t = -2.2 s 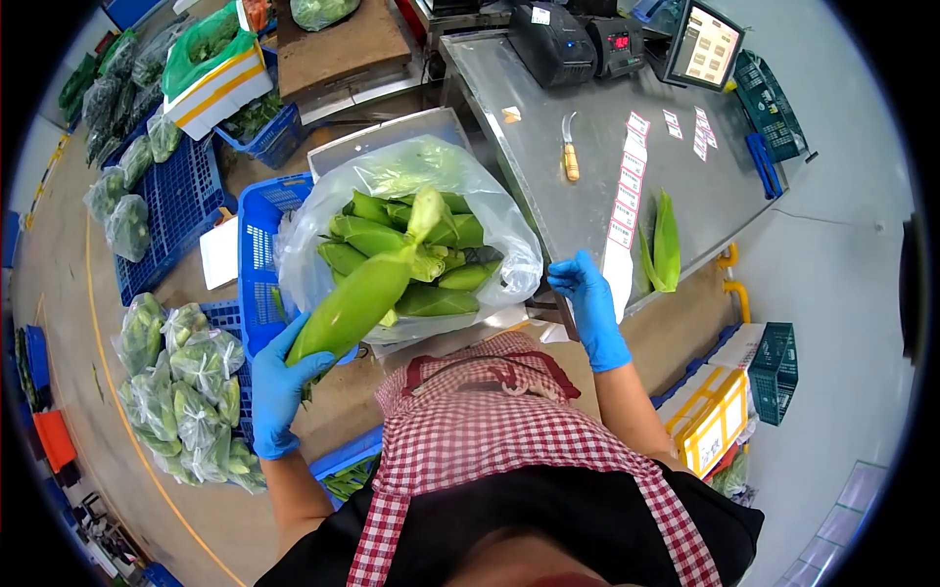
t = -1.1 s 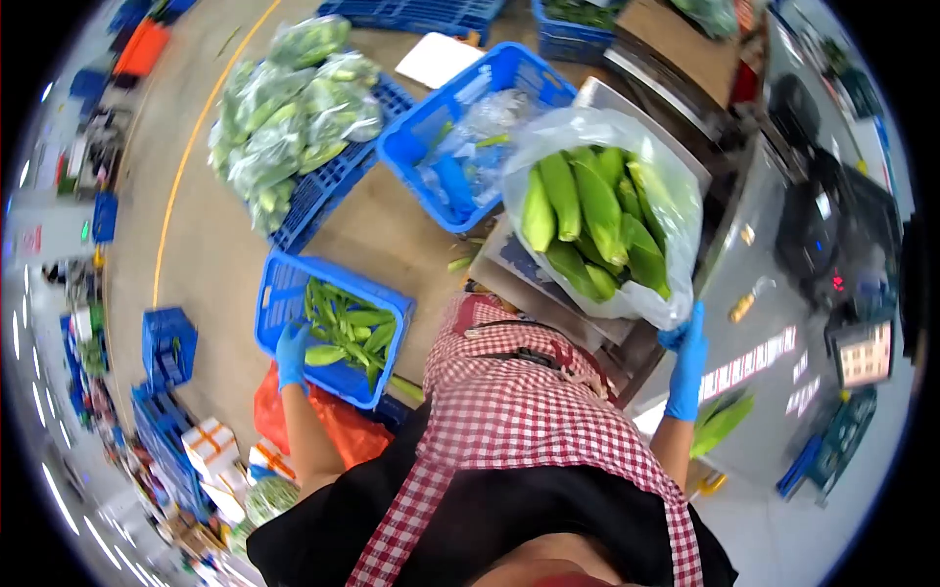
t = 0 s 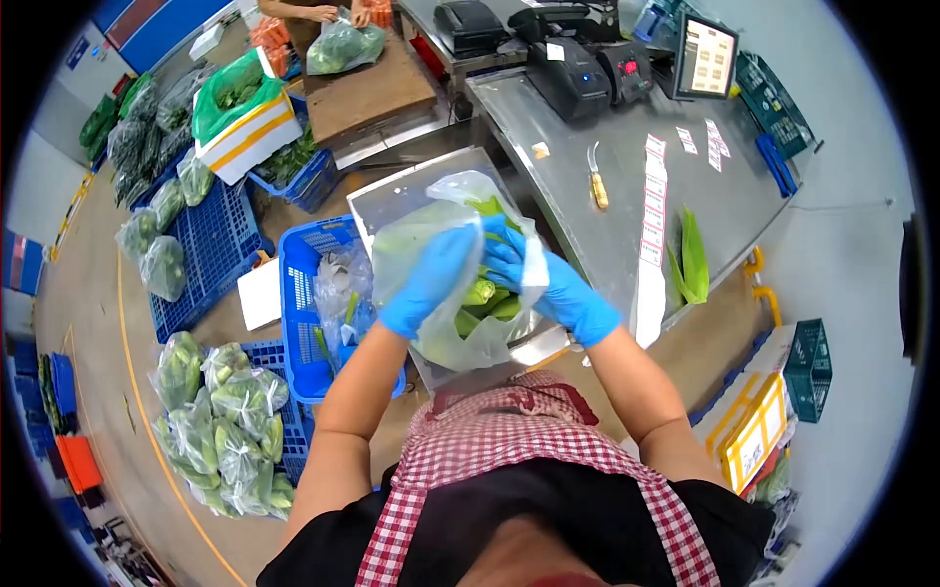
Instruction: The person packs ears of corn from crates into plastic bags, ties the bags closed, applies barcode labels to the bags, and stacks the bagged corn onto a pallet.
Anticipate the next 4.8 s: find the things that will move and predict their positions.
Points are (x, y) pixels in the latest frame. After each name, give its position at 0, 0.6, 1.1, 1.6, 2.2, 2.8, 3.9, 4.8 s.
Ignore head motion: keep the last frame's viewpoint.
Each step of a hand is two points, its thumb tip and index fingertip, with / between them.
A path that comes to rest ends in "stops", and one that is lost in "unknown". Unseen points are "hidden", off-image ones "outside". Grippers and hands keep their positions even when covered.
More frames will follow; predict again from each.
clear plastic bag of corn: (458, 276) (466, 283) (465, 278) (478, 278) (482, 275) (509, 266) (502, 262) (464, 287)
left hand: (472, 230)/(491, 233) (411, 278)/(427, 289) (404, 275)/(416, 277) (485, 281)/(482, 242) (468, 289)/(472, 312) (529, 256)/(530, 249) (639, 282)/(634, 270) (521, 367)/(509, 358)
right hand: (503, 257)/(486, 232) (538, 275)/(547, 280) (532, 263)/(537, 266) (490, 278)/(474, 272) (513, 253)/(509, 248) (662, 271)/(668, 278) (652, 255)/(653, 256) (505, 235)/(505, 234)

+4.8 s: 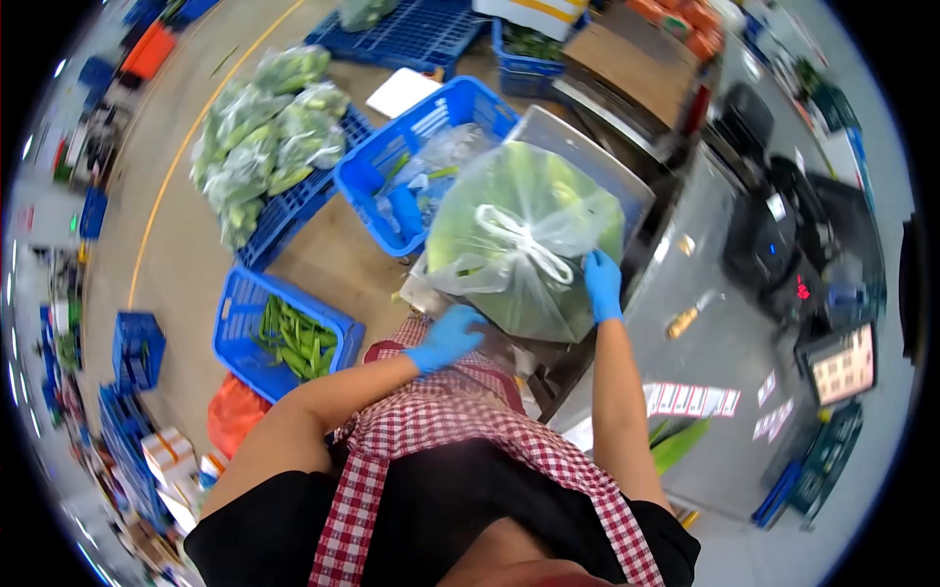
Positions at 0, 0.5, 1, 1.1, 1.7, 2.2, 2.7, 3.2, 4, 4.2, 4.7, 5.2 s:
clear plastic bag of corn: (524, 239) (493, 225) (444, 226) (422, 221) (327, 132) (226, 97) (210, 127) (234, 130) stops
left hand: (480, 337)/(481, 321) (309, 359)/(314, 362) (250, 375)/(253, 376) (244, 372)/(246, 373) (204, 286)/(205, 288) (213, 291)/(215, 291) (222, 288)/(227, 286) (284, 387)/(291, 384) (299, 373)/(302, 376) (342, 395)/(343, 399) (367, 363)/(372, 364) (395, 461)/(397, 464)
right hand: (594, 253)/(595, 253) (528, 225)/(548, 232) (474, 249)/(481, 246) (449, 245)/(459, 241) (329, 137)/(336, 130) (221, 76)/(226, 73) (203, 114)/(203, 110) (304, 200)/(313, 198) (419, 390)/(425, 385) (520, 473)/(519, 473) (527, 509)/(529, 509) (663, 480)/(673, 484)

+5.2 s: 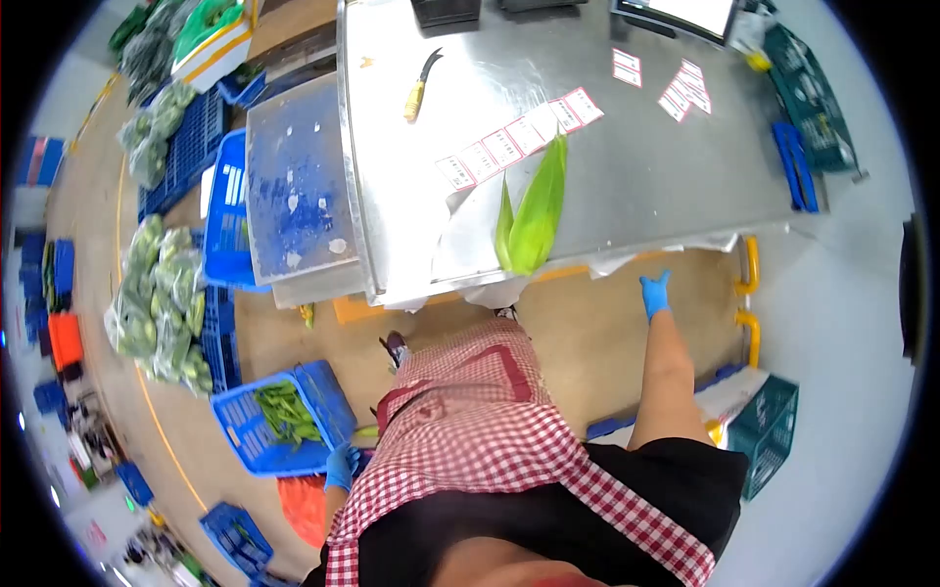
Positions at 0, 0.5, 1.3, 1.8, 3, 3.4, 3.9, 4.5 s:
left hand: (346, 444)/(350, 445) (400, 446)/(399, 439) (366, 475)/(367, 466) (366, 476)/(367, 471) (473, 407)/(477, 404) (536, 380)/(529, 376) (534, 423)/(536, 418) (406, 444)/(409, 428)
right hand: (642, 273)/(662, 267) (639, 247)/(642, 242) (470, 353)/(481, 357) (494, 369)/(505, 373) (688, 292)/(690, 297) (680, 210)/(681, 208) (675, 229)/(675, 231) (449, 459)/(434, 457)

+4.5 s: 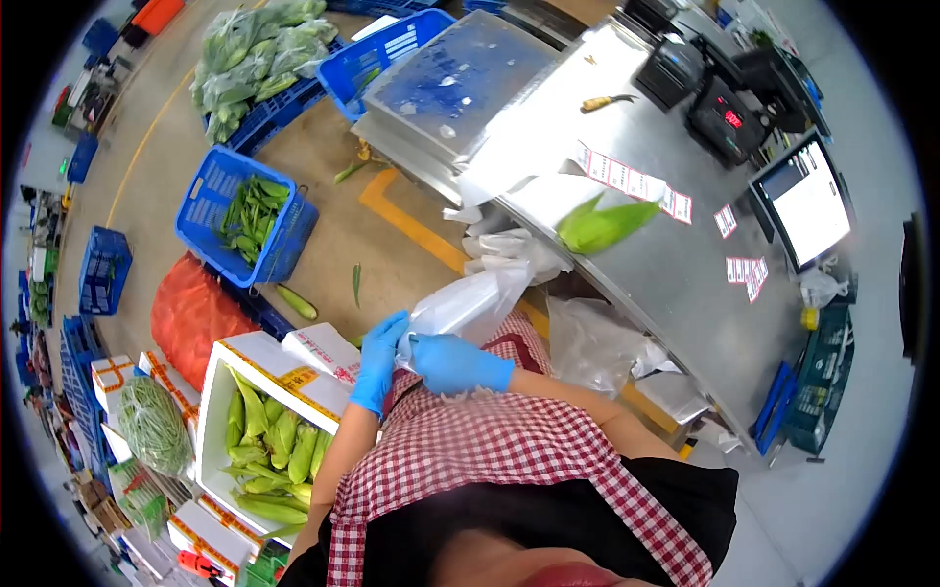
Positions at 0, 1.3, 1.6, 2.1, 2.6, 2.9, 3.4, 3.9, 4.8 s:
translucent plastic bag with handles: (467, 304) (212, 213) (203, 216) (270, 232) (272, 222) (265, 227) (194, 248) (175, 242) (245, 245)
slender pale green ear of corn: (295, 301) (295, 301) (295, 301) (295, 301) (291, 320) (251, 332) (126, 421) (135, 389) hidden
left hand: (406, 318)/(415, 312) (194, 244)/(194, 254) (190, 283)/(196, 288) (269, 314)/(271, 327) (301, 320)/(302, 330) (245, 316)/(253, 325) (127, 401)/(118, 420) (173, 275)/(171, 277) (242, 230)/(249, 229)
right hand: (422, 369)/(411, 355) (239, 184)/(237, 189) (224, 139)/(223, 145) (258, 190)/(261, 193) (259, 205)/(264, 207) (258, 205)/(261, 209) (182, 228)/(185, 231) (181, 220)/(180, 220) (250, 214)/(256, 217)

